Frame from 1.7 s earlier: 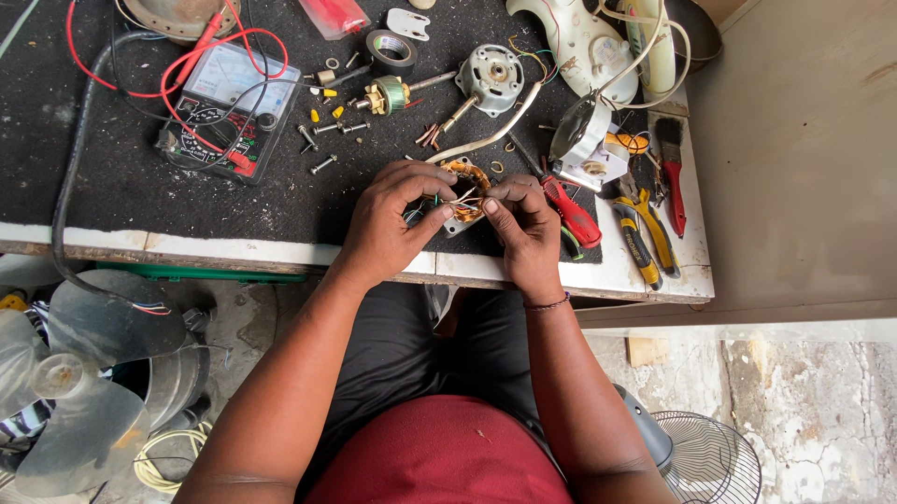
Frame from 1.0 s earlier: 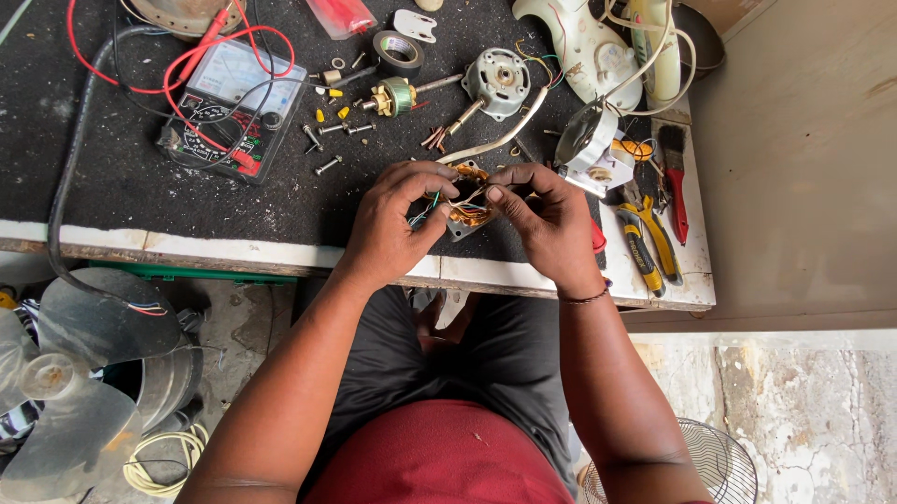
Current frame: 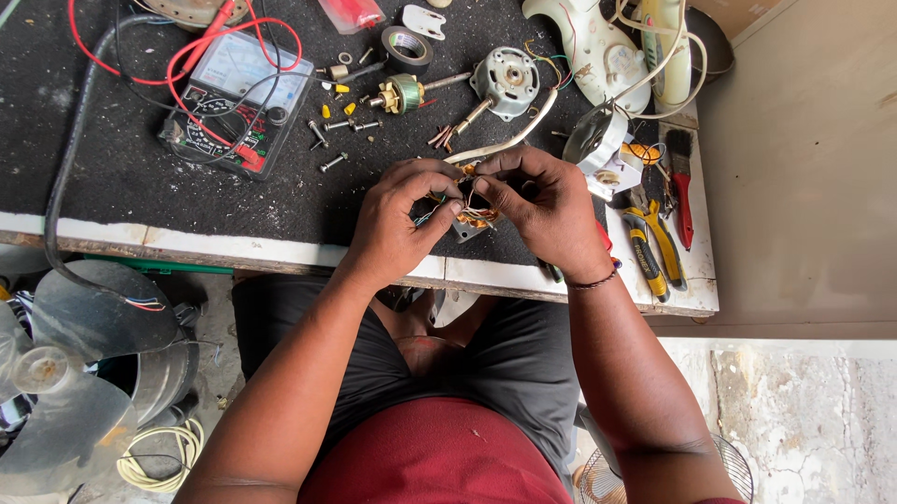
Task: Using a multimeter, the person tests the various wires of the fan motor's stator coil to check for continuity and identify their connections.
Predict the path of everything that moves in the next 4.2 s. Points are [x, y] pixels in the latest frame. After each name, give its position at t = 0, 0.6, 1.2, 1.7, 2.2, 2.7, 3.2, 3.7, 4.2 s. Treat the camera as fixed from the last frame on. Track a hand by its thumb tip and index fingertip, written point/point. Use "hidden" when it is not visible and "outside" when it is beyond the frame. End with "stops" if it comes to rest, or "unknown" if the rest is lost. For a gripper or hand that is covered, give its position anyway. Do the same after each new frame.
left hand: [461, 198]/[460, 194] [457, 205]/[457, 193] [459, 199]/[466, 184] [452, 196]/[466, 162] [449, 194]/[471, 161] [456, 201]/[468, 188] [468, 206]/[465, 199] [469, 203]/[464, 196] [453, 211]/[474, 193]
right hand: [469, 182]/[473, 168] [471, 195]/[473, 171] [466, 208]/[470, 201] [479, 202]/[482, 198] [481, 203]/[490, 195] [479, 205]/[483, 196] [517, 202]/[516, 191] [488, 225]/[499, 197] [491, 234]/[497, 224]

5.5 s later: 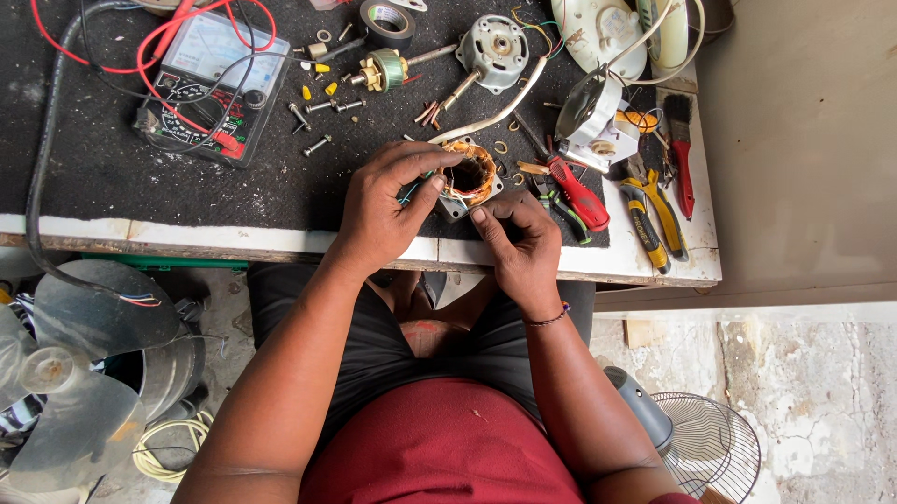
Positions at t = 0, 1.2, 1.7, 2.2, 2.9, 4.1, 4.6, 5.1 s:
left hand: [440, 171]/[464, 153] [455, 215]/[457, 210] [442, 231]/[445, 227] [453, 252]/[447, 234] [448, 202]/[457, 183] [462, 198]/[468, 183] [455, 194]/[461, 191] [460, 184]/[464, 181]
right hand: [475, 208]/[477, 213] [477, 218]/[480, 207] [474, 227]/[481, 217] [468, 234]/[471, 227] [477, 220]/[496, 197] [475, 223]/[483, 211] stops

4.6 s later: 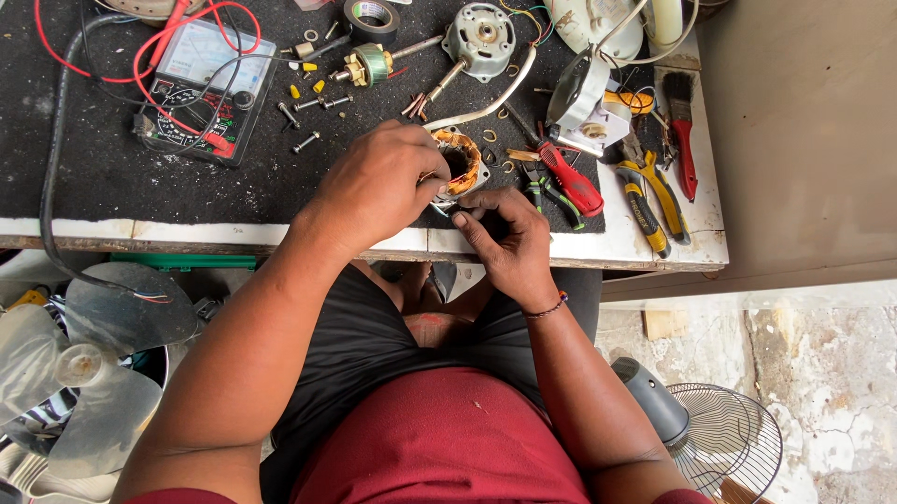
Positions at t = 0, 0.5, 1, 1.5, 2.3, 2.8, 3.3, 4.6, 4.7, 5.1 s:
left hand: [438, 183]/[443, 180] [439, 172]/[443, 169] [438, 165]/[440, 161] [437, 162]/[438, 160] [434, 168]/[434, 164] [434, 164]/[435, 162] [433, 165]/[434, 163] [432, 166]/[434, 154] [430, 166]/[426, 161] [418, 172]/[406, 182]
right hand: [456, 213]/[463, 200] [458, 213]/[463, 200] [470, 199]/[478, 176] [456, 185]/[460, 176] [451, 167]/[452, 159] [461, 175]/[458, 165] [469, 168]/[467, 164] [466, 193]/[470, 187] [461, 190]/[465, 184] [456, 173]/[460, 168]

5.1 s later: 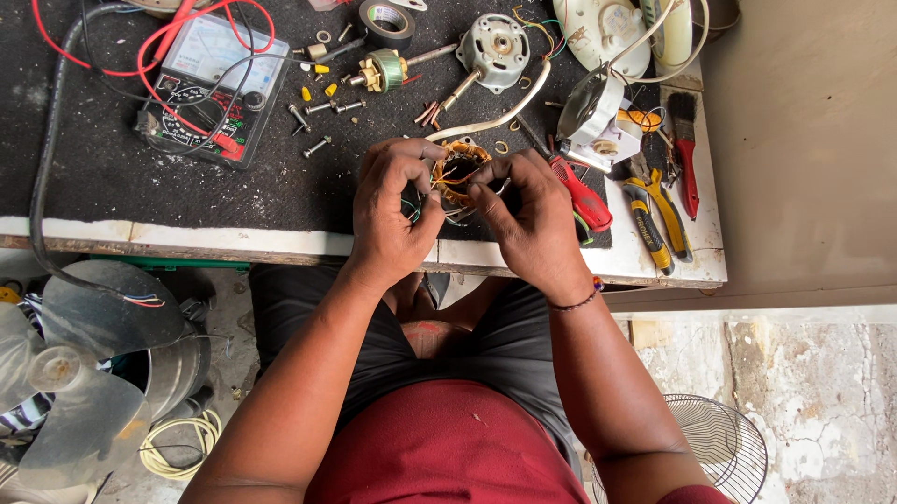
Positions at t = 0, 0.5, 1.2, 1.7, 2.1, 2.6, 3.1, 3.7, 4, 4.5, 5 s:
left hand: [436, 185]/[424, 195] [420, 176]/[435, 158] [451, 192]/[450, 187] [442, 190]/[455, 173] [443, 196]/[455, 182] [459, 211]/[460, 201] [457, 187]/[455, 184] [461, 203]/[452, 199] [442, 194]/[434, 170] [461, 194]/[455, 156] [273, 33]/[288, 20]
right hand: [474, 187]/[478, 183] [478, 183]/[482, 178] [482, 198]/[488, 194] [477, 216]/[482, 210] [472, 220]/[477, 216] [475, 217]/[480, 211] [498, 196]/[499, 181] [487, 192]/[491, 186] [501, 191]/[506, 184] [484, 200]/[495, 185] [486, 209]/[496, 182]

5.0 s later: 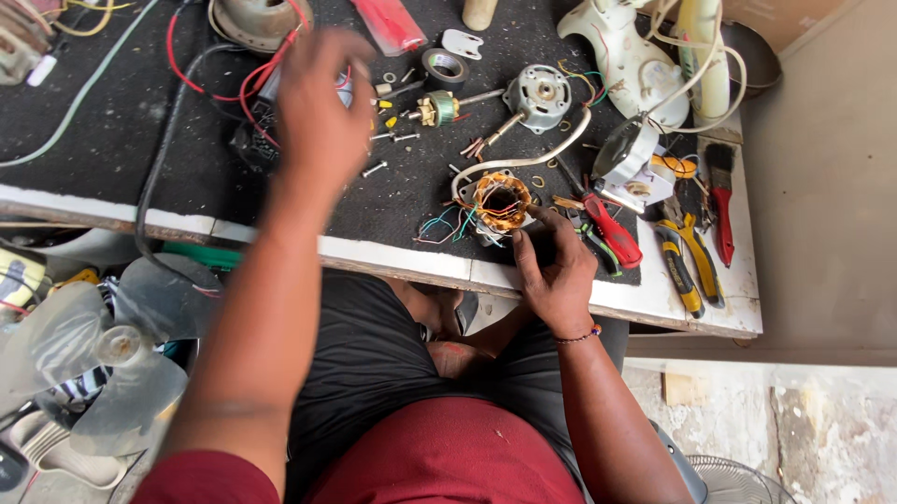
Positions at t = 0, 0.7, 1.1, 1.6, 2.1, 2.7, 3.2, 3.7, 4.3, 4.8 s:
red multimeter probe: [285, 49] [281, 38] [362, 86] [546, 195] [507, 254] [475, 271] [460, 267] [469, 304] [449, 309] [458, 296]
left hand: [353, 77]/[367, 68] [288, 59]/[247, 36] unknown
right hand: [519, 236]/[530, 214] [517, 239]/[527, 216] [519, 237]/[532, 219] [531, 247]/[548, 212] [542, 265]/[537, 245] [497, 292]/[493, 273] [476, 295]/[473, 273] [492, 330]/[484, 309] [462, 335]/[457, 317] [461, 317]/[453, 298]

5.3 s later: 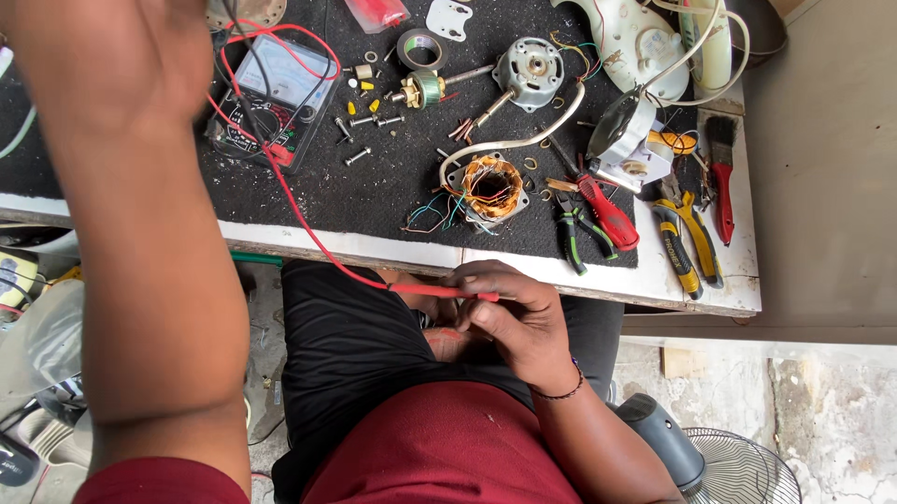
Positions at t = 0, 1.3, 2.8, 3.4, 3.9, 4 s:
red multimeter probe: [448, 293] [483, 304] hidden [76, 271] [335, 233] [399, 239]
black multimeter probe: hidden [452, 317] [481, 304] [587, 345] [583, 282] [570, 266]
right hand: [478, 309]/[467, 288] [478, 319]/[484, 282] [520, 327]/[524, 304] [587, 331]/[557, 310] [591, 297]/[590, 268] [573, 279]/[567, 257]

